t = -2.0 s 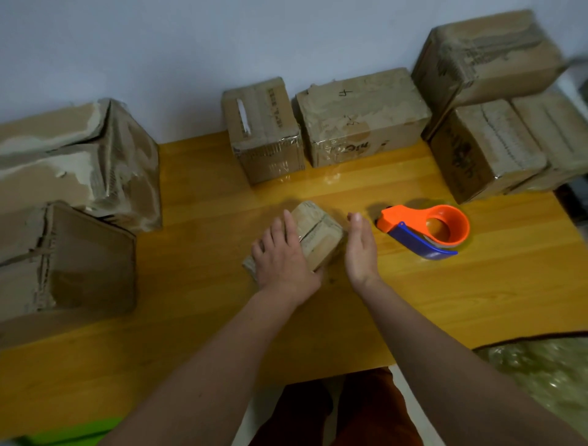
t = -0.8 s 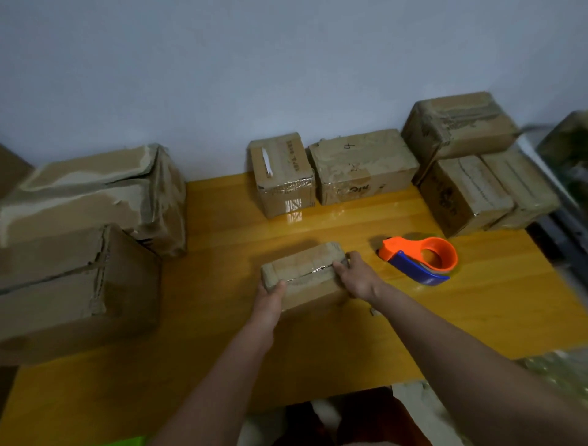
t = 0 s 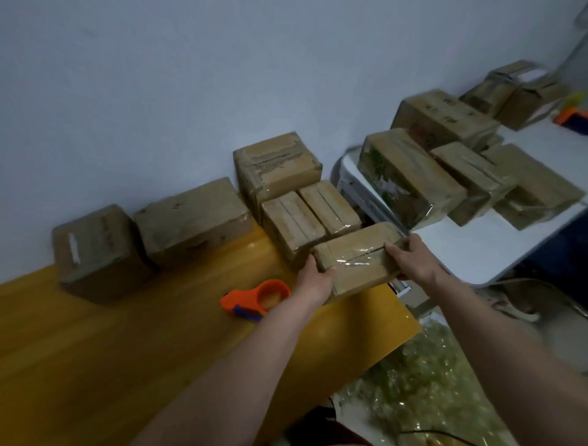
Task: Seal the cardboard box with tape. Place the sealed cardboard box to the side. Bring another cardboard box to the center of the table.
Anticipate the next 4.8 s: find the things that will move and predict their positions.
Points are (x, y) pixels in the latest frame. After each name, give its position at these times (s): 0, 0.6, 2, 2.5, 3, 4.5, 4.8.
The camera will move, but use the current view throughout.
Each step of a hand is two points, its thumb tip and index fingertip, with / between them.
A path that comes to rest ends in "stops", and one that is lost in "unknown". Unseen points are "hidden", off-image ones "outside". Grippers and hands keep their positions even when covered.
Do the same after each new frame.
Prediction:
small taped cardboard box: (360, 259) (344, 255) hidden hidden hidden (325, 273) (325, 273)
medium cardboard box with worn corrugated flaps: hidden hidden outside outside outside (100, 375) (85, 388)
left hand: (332, 264)/(314, 252) (314, 262)/(302, 258) outside outside outside outside outside
right hand: (382, 242)/(396, 242) (363, 249)/(372, 238) outside outside outside (26, 407)/(69, 367) outside/(22, 424)

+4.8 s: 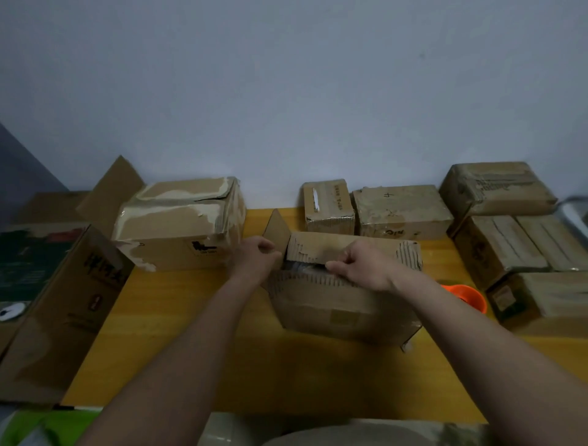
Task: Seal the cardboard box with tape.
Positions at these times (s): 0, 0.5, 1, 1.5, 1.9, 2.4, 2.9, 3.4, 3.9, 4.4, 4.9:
medium cardboard box with worn corrugated flaps: (347, 285) (349, 288) (349, 283) (353, 280) (351, 286) (353, 285) (349, 291) (342, 293) (336, 290) (334, 290) (341, 292)
orange and blue tape dispenser: (463, 298) (463, 298) (463, 298) (463, 298) (463, 298) (463, 298) (463, 298) (463, 298) (438, 306) (437, 281) (393, 243)
left hand: (279, 251)/(271, 242) (311, 298)/(287, 233) (310, 301)/(288, 236) (339, 311)/(324, 262) (327, 280)/(301, 251) (338, 321)/(320, 254) (358, 315)/(323, 257) (400, 328)/(391, 267) (407, 324)/(395, 267) (409, 325)/(395, 269) (396, 320)/(370, 267)
right hand: (325, 263)/(336, 281) (345, 295)/(350, 294) (342, 246)/(339, 217) (340, 240)/(335, 209) (352, 250)/(352, 247) (384, 255)/(381, 250) (373, 263)/(387, 237) (387, 263)/(384, 239) (439, 316)/(455, 308) (460, 289)/(463, 295) (430, 201)/(435, 236)

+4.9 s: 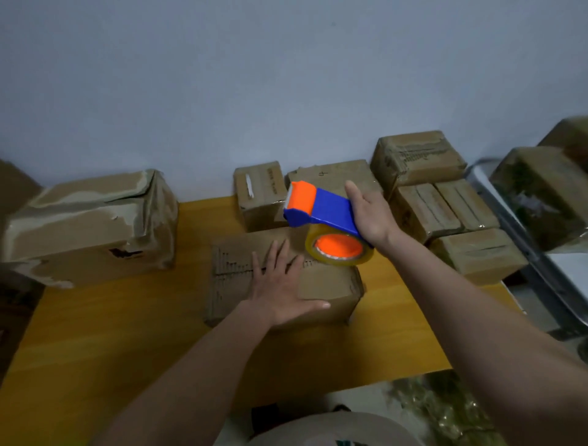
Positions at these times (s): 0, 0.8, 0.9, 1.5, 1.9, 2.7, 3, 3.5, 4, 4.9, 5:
medium cardboard box with worn corrugated flaps: (283, 278) (294, 281) (294, 281) (294, 281) (294, 281) (294, 280) (297, 279) (302, 277) (301, 276) (279, 275) (279, 275)
orange and blue tape dispenser: (329, 222) (300, 237) (298, 238) (267, 248) (244, 256) (248, 259) (251, 257) (312, 249) (313, 249) (350, 250) (350, 250)
left hand: (328, 301)/(303, 251) (265, 228)/(271, 237) (265, 235)/(264, 238) (199, 259)/(200, 262) (195, 273)/(199, 274) (251, 306)/(205, 256) (255, 322)/(222, 254) (263, 321)/(226, 255) (292, 315)/(260, 252) (263, 309)/(239, 245) (281, 311)/(256, 244)
right hand: (347, 181)/(354, 215) (313, 196)/(320, 227) (308, 197)/(316, 229) (253, 224)/(288, 236) (228, 235)/(270, 239) (227, 237)/(267, 238) (232, 242)/(270, 237) (288, 239)/(327, 228) (288, 237)/(325, 227) (326, 235)/(361, 236) (325, 234)/(360, 235)

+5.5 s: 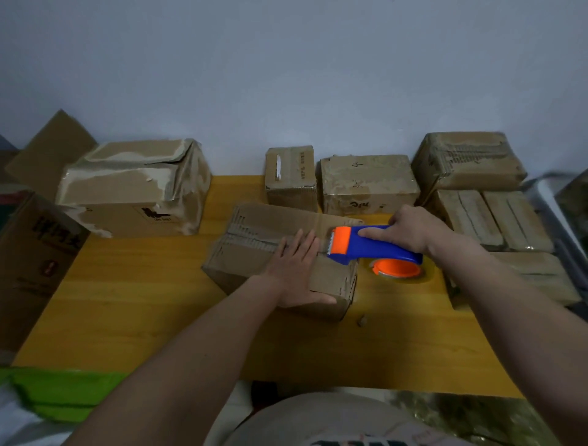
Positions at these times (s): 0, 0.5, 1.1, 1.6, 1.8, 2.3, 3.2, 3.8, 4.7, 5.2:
medium cardboard box with worn corrugated flaps: (283, 257) (285, 259) (261, 246) (265, 245) (263, 250) (261, 257) (259, 267) (253, 265) (245, 271) (242, 268)
orange and blue tape dispenser: (375, 249) (403, 257) (367, 267) (397, 284) (401, 280) (390, 276) (403, 296) stops
left hand: (336, 300)/(318, 237) (358, 306)/(331, 236) (323, 303)/(321, 235) (322, 296)/(321, 235) (328, 295)/(323, 236) (328, 299)/(336, 238) (325, 291)/(306, 237) (307, 307)/(298, 239) (209, 284)/(185, 249) (179, 263)/(190, 262)
right hand: (357, 229)/(390, 241) (389, 235)/(413, 249) (356, 262)/(368, 275) (389, 282)/(396, 291) (387, 274)/(403, 285) (375, 275)/(391, 271) (356, 252)/(355, 244) (311, 236)/(321, 238) (258, 262)/(294, 237) (183, 296)/(181, 267)

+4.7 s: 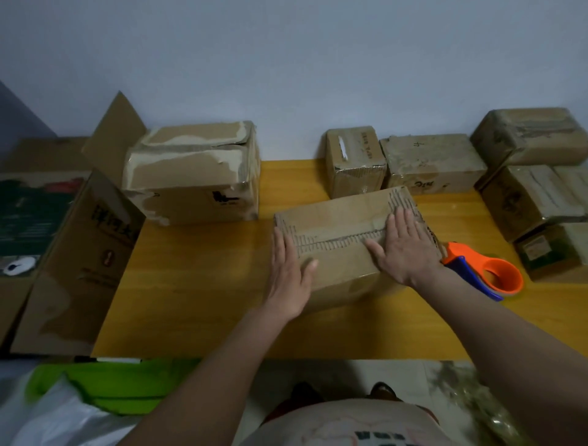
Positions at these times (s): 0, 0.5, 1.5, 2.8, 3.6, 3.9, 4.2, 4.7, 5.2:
medium cardboard box with worn corrugated flaps: (351, 246) (352, 243) (348, 246) (363, 220) (327, 224) (317, 215) stops
orange and blue tape dispenser: (481, 270) (481, 270) (481, 270) (475, 266) (434, 226) (410, 236) (409, 241) (391, 255) (369, 252)
left hand: (317, 260)/(287, 227) (277, 243)/(278, 243) (383, 251)/(369, 218) (411, 264)/(407, 216) (301, 289)/(331, 259) (327, 236)/(334, 229) (337, 224)/(353, 231) (321, 247)/(324, 249) (269, 256)/(272, 258)
right hand: (367, 237)/(392, 212) (304, 272)/(284, 246) (412, 228)/(411, 244) (478, 275)/(487, 278) (452, 216)/(441, 233) (426, 227)/(415, 239) (437, 237)/(409, 244) (401, 253)/(392, 259) (358, 247)/(369, 251)

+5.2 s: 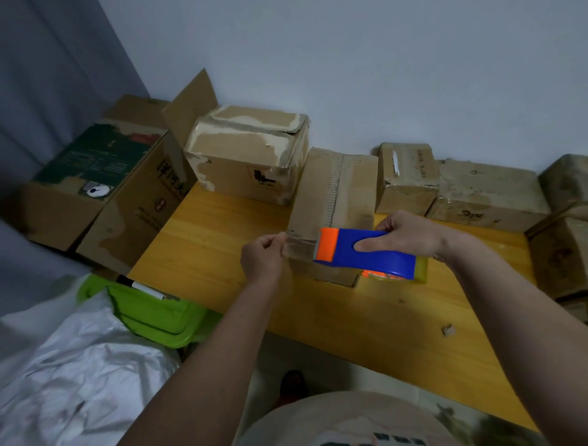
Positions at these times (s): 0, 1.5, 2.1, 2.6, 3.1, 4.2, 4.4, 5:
orange and blue tape dispenser: (369, 255) (362, 245) (396, 252) (397, 251) (424, 257) (452, 266) (460, 268) (442, 265)
left hand: (280, 233)/(283, 237) (283, 260)/(297, 225) (302, 263)/(304, 219) (324, 277)/(336, 230) (324, 278)/(335, 232) (340, 278)/(350, 236) (346, 284)/(351, 235) (354, 289)/(352, 236)
right hand: (354, 244)/(366, 252) (340, 236)/(363, 239) (370, 241)/(391, 246) (372, 242)/(389, 247) (397, 244)/(414, 253) (425, 257)/(439, 263) (433, 258)/(449, 266) (411, 257)/(437, 261)

